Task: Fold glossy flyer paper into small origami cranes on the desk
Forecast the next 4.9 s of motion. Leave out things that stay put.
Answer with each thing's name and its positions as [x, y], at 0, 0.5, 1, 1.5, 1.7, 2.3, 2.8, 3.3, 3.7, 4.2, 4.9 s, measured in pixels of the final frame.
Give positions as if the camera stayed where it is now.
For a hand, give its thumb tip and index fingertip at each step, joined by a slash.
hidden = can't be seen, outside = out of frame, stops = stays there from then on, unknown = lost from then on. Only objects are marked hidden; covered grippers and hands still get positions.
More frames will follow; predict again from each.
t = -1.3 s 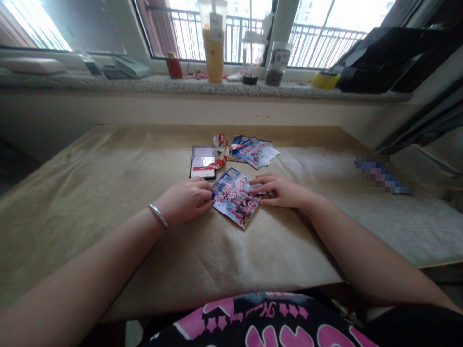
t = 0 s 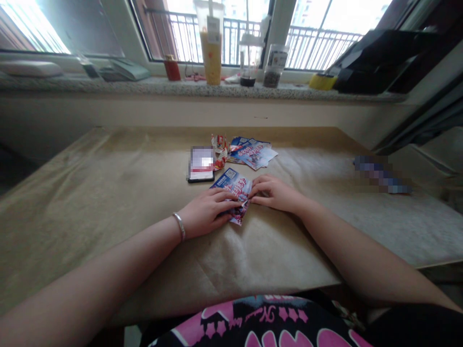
left hand: [233, 216]/[244, 207] [237, 223]/[245, 207] stops
right hand: [251, 201]/[248, 200] [251, 196]/[250, 197] [256, 205]/[253, 202] [251, 201]/[249, 201] [251, 198]/[250, 198] [254, 192]/[255, 192] [256, 187]/[256, 187] [255, 185]/[256, 172] [255, 185]/[255, 179] [254, 189]/[256, 177] [250, 191]/[249, 170]

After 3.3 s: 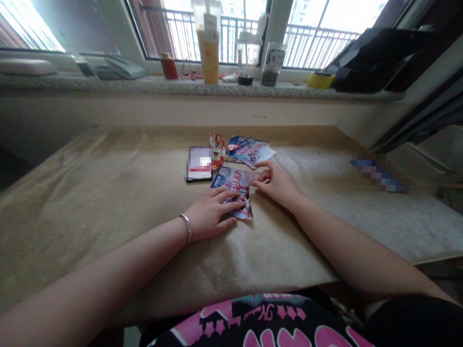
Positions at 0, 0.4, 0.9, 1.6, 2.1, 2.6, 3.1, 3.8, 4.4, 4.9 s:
left hand: [236, 219]/[245, 206] [236, 220]/[247, 208] [237, 219]/[247, 207] [236, 218]/[246, 206] [234, 219]/[240, 192] [234, 218]/[240, 191] [234, 218]/[245, 207] [234, 220]/[246, 208] [236, 222]/[240, 185] [241, 227]/[240, 177]
right hand: [252, 183]/[254, 170] [253, 183]/[253, 177] [251, 188]/[253, 175] [248, 190]/[247, 168] [249, 193]/[250, 175] [249, 195]/[252, 178] [252, 192]/[251, 184] [250, 189]/[252, 187] [249, 186]/[249, 168] [244, 188]/[244, 192]

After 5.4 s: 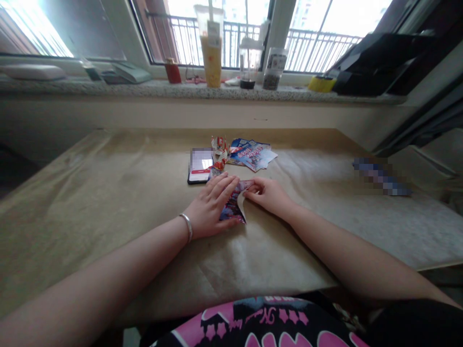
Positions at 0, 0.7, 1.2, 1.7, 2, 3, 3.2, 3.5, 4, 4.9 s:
folded glossy flyer sheet: [231, 198] [240, 190] [235, 188] [234, 187] [234, 187] [236, 184] stops
left hand: [240, 220]/[239, 180] [240, 208]/[251, 169] [236, 203]/[239, 161] [234, 194]/[235, 161] [237, 192]/[240, 168] [237, 192]/[238, 182] [237, 191]/[238, 182] [235, 188]/[234, 179] [233, 189]/[233, 181] [235, 192]/[235, 181]
right hand: [244, 194]/[244, 192] [248, 183]/[250, 181] [243, 186]/[246, 183] [247, 185]/[244, 183] [240, 197]/[237, 187] [245, 191]/[242, 184] [246, 191]/[243, 179] [249, 189]/[252, 182] [250, 187]/[248, 187] [247, 189]/[246, 184]

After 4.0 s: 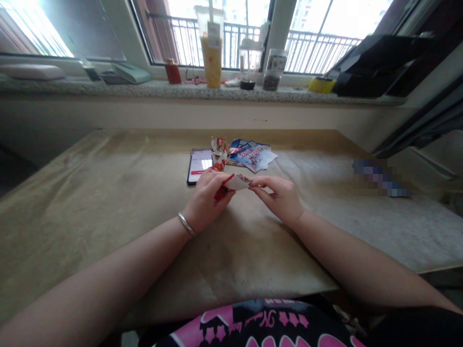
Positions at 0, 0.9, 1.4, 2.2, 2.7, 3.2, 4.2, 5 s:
left hand: [233, 190]/[233, 182] [235, 193]/[236, 183] [236, 192]/[234, 187] [237, 193]/[235, 190] [239, 194]/[236, 189] [236, 191]/[234, 191] [236, 196]/[231, 192] [235, 193]/[230, 193]

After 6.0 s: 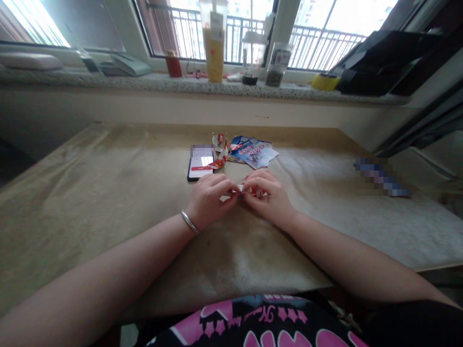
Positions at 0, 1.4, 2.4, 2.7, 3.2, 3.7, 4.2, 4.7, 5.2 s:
folded glossy flyer sheet: [245, 189] [245, 192] [244, 185] [243, 187] [243, 178] [241, 177] [242, 176] [241, 181] [239, 186]
left hand: [239, 192]/[237, 193] [236, 194]/[232, 199] [225, 186]/[228, 186] [225, 183]/[225, 186] [221, 176]/[224, 176] [220, 177]/[225, 181] [227, 184]/[233, 183] [227, 188]/[235, 182] [221, 183]/[224, 180]
right hand: [244, 192]/[242, 193] [248, 194]/[246, 194] [253, 182]/[252, 185] [254, 182]/[253, 185] [255, 182]/[254, 186] [252, 187]/[251, 188] [253, 186]/[253, 180] [253, 191]/[252, 191] [256, 195]/[254, 198]

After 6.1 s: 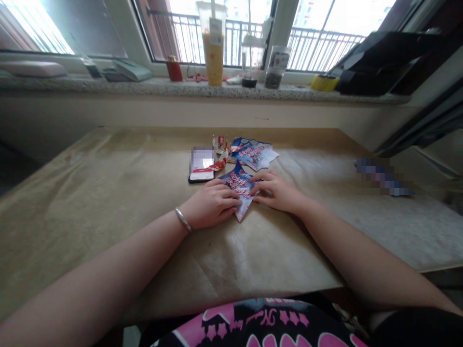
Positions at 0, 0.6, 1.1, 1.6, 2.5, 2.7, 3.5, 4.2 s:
left hand: [239, 210]/[244, 206] [239, 209]/[244, 205] [240, 210]/[247, 205] [240, 215]/[247, 208] [238, 215]/[250, 208] [238, 216]/[251, 209] [239, 218]/[254, 210] [242, 217]/[254, 211]
right hand: [255, 199]/[252, 197] [249, 193]/[249, 195] [254, 187]/[253, 189] [254, 189]/[252, 190] [257, 179]/[255, 177] [256, 178]/[260, 170] [252, 187]/[256, 180] [254, 186]/[251, 186]

